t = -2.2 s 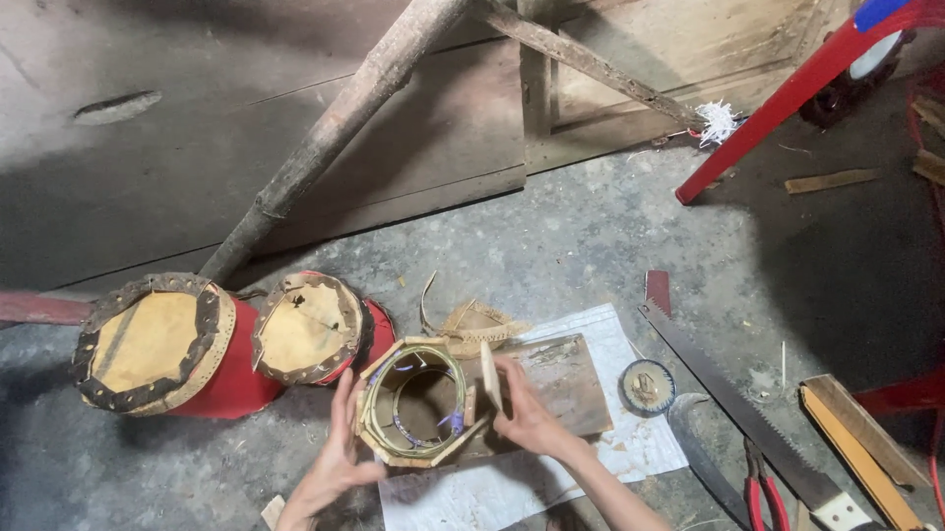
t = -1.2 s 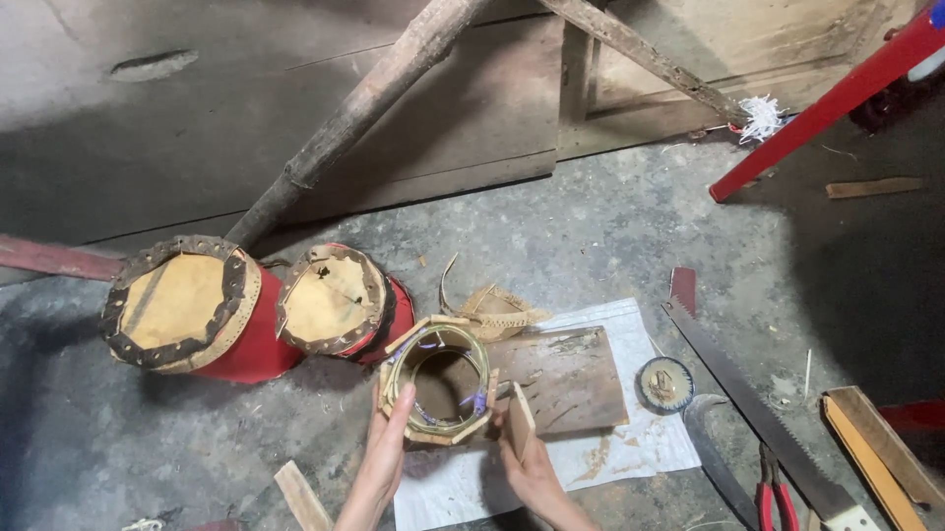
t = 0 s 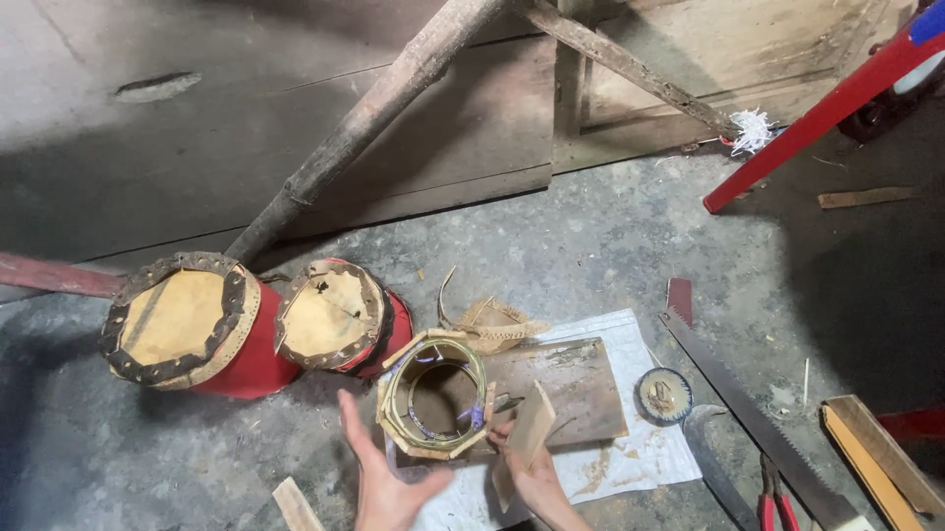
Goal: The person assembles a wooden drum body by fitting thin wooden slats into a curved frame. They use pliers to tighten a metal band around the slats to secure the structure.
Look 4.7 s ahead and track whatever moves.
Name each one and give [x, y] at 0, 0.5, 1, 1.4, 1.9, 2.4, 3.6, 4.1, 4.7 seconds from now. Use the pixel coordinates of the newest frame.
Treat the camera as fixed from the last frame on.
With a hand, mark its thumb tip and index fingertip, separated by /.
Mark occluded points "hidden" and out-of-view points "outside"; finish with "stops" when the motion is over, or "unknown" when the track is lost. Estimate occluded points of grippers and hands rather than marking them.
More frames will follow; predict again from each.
thin wooden slat: [526, 435] [531, 361] [474, 365] [490, 375] [495, 374] [493, 374] [492, 379] [508, 366] [519, 372]
left hand: [450, 473]/[352, 396] [473, 452]/[436, 388] [446, 469]/[421, 412] [453, 470]/[429, 408] [452, 475]/[430, 413] [451, 474]/[422, 399] [460, 379]/[489, 353] [466, 379]/[488, 350] [466, 381]/[461, 369]
right hand: [507, 452]/[503, 427] [511, 379]/[518, 338] [490, 390]/[471, 348] [497, 403]/[486, 349] [502, 403]/[487, 347] [501, 405]/[484, 350] [500, 400]/[483, 348] [512, 396]/[494, 341] [522, 390]/[516, 331]

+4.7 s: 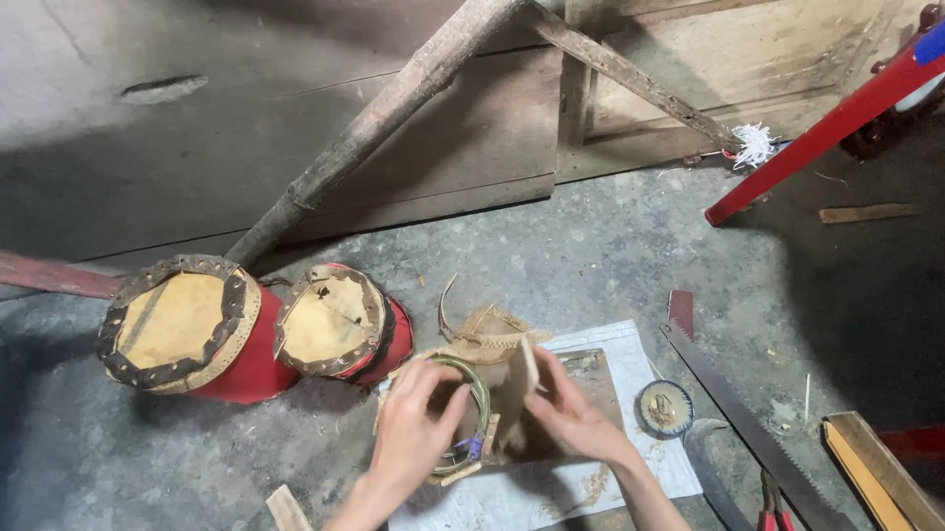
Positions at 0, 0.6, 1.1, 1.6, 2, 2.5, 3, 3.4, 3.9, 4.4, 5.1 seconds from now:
wooden slatted drum body: [439, 416] [438, 414] [438, 412] [440, 414] [444, 411] [483, 407] [498, 409] [475, 411] [435, 417] [437, 414] [493, 380]
thin wooden slat: [518, 385] [547, 401] [543, 404] [525, 404] [527, 407] [558, 407] [579, 415] [554, 390] [497, 387] [536, 399] [554, 449]
left hand: [466, 394]/[461, 382] [478, 389]/[482, 395] [465, 391]/[473, 382] [462, 389]/[488, 384] [409, 401]/[379, 353] [473, 428]/[431, 368] [510, 430]/[461, 370] [451, 431]/[422, 374] [418, 435]/[382, 392] [419, 457]/[392, 396] [444, 408]/[462, 337]
right hand: [522, 403]/[516, 344] [520, 407]/[523, 360] [532, 384]/[534, 348] [494, 389]/[505, 355] [489, 398]/[505, 347] [549, 377]/[540, 366] [573, 380]/[561, 360] [532, 378]/[527, 359] [506, 404]/[479, 356] [540, 398]/[525, 348] [575, 395]/[561, 392]

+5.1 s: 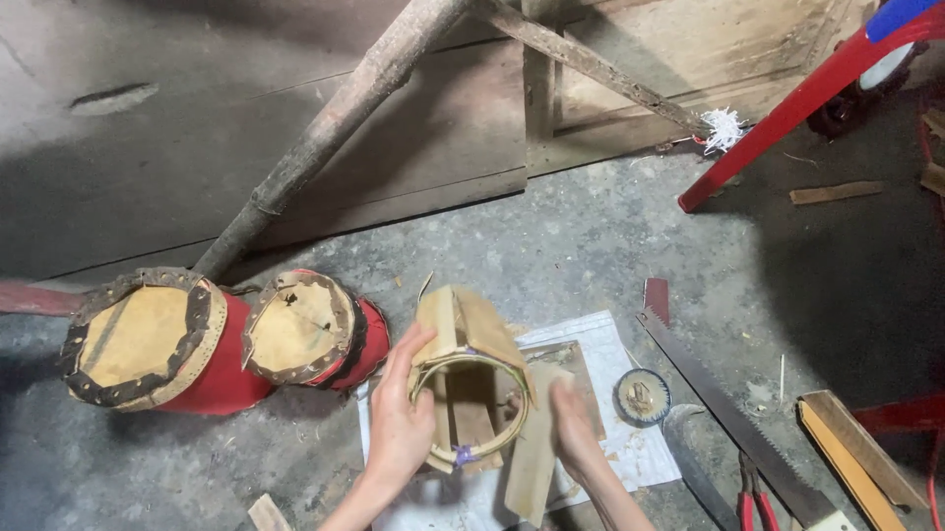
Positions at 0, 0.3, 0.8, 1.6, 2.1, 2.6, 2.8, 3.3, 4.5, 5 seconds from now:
wooden slatted drum body: [468, 376] [466, 345] [470, 327] [488, 370] [486, 368] [485, 376] [484, 373] [481, 364] stops
thin wooden slat: [537, 441] [520, 450] [523, 449] [519, 465] [514, 456] hidden hidden hidden hidden hidden
left hand: [419, 407]/[434, 334] [429, 391]/[442, 329] [460, 367]/[493, 327] [484, 426]/[512, 380] [483, 419]/[514, 387] [484, 423]/[514, 402] [484, 418]/[514, 399] [485, 412]/[506, 389] [487, 420]/[509, 400] [493, 420]/[510, 401]
right hand: [556, 386]/[544, 384] [505, 377]/[507, 371] [522, 410]/[516, 394] [544, 471]/[550, 462] [525, 461]/[515, 462] [534, 452]/[538, 418] [530, 448]/[534, 418] [524, 434]/[521, 416] [526, 442]/[515, 433] [528, 443]/[526, 419]

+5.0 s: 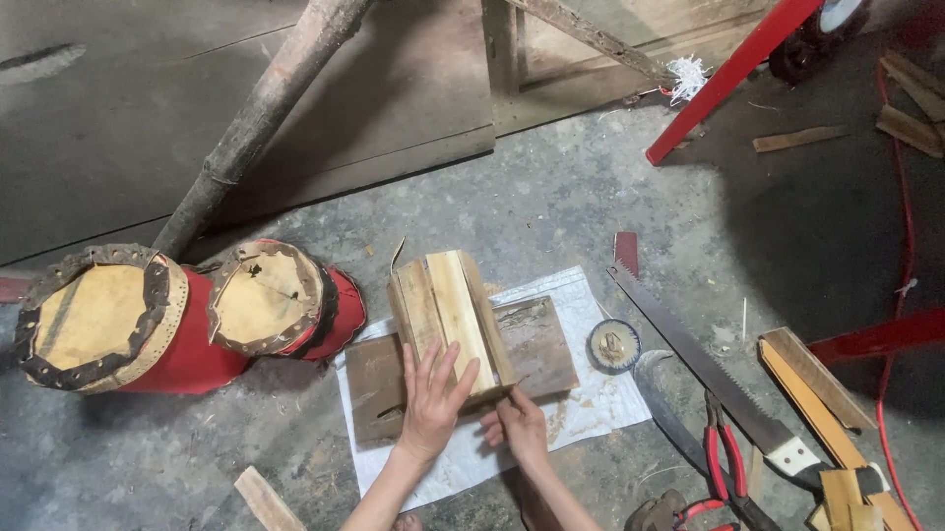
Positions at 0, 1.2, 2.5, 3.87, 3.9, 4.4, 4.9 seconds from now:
left hand: [464, 382]/[479, 361] [466, 389]/[451, 350] [464, 402]/[424, 364] [455, 389]/[502, 343] stops
right hand: [502, 403]/[500, 381] [510, 392]/[512, 346] [512, 396]/[512, 349] [516, 394]/[516, 348] [516, 394]/[520, 349] [523, 496]/[526, 478] [525, 494]/[528, 474]

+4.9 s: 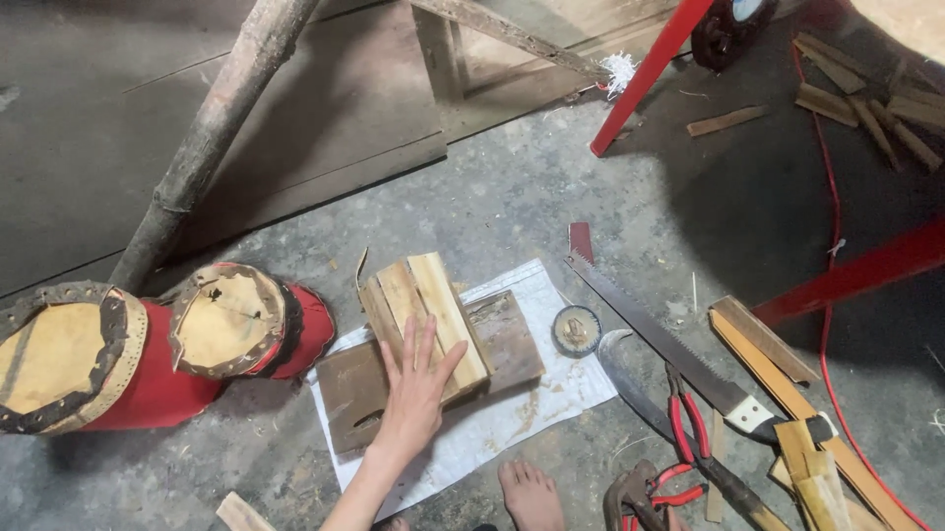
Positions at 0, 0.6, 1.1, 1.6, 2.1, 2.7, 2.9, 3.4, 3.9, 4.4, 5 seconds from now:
claw hammer: [635, 499] [639, 502] [533, 453] [483, 433] stops
left hand: [419, 390]/[463, 340] [422, 387]/[462, 339] [427, 399]/[459, 344] [417, 419]/[455, 348] stops
right hand: [505, 492]/[507, 472] [504, 487]/[505, 469] [541, 491]/[536, 445] [495, 467]/[496, 423] [488, 466]/[489, 422] [490, 469]/[491, 425] [492, 468]/[494, 423] [492, 467]/[493, 424] [495, 469]/[496, 427] [487, 469]/[489, 428] [495, 466]/[495, 423]

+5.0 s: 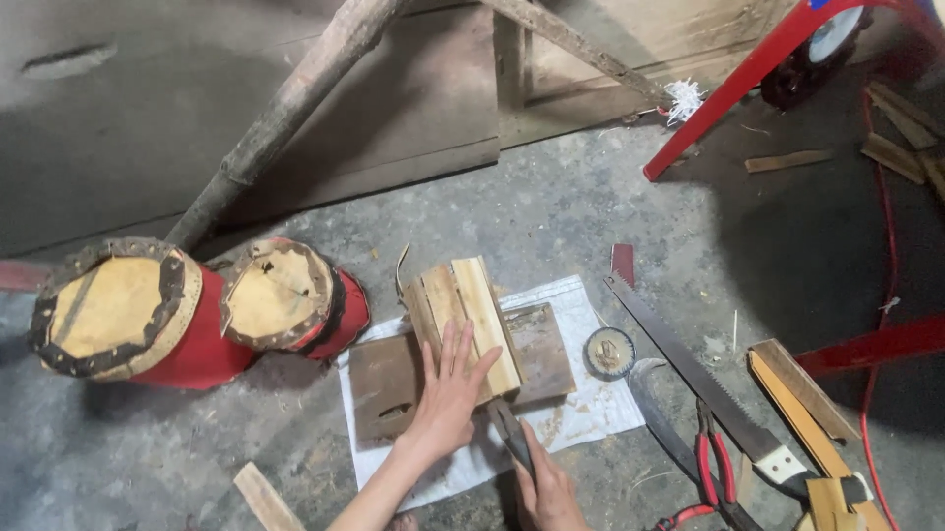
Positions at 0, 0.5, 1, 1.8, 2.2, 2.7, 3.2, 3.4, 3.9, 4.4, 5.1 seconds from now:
wooden slatted drum body: [459, 333] [458, 337] [461, 334] [466, 336] [462, 334] [461, 335] [462, 332] [459, 331] [435, 345] [425, 376] [416, 371]
claw hammer: [512, 435] [530, 447] [621, 511] [627, 517] [627, 517] [627, 517] [627, 517] [627, 517] [627, 517] [627, 517] hidden
left hand: [453, 412]/[495, 348] [453, 411]/[495, 348] [454, 402]/[493, 345] [447, 394]/[488, 330] [447, 392]/[486, 326] [445, 395]/[485, 329] [457, 391]/[490, 336] [452, 390]/[489, 336] [388, 370]/[400, 296] [389, 397]/[380, 338] [386, 372]/[368, 338]
right hand: [521, 470]/[526, 427] [532, 486]/[543, 448] [517, 506]/[521, 484] [514, 428]/[504, 418] [503, 415]/[494, 406] [503, 419]/[494, 408] [495, 410]/[491, 402] [492, 404]/[489, 399] [483, 413]/[487, 374] [473, 420]/[483, 363] [485, 341]/[472, 308]

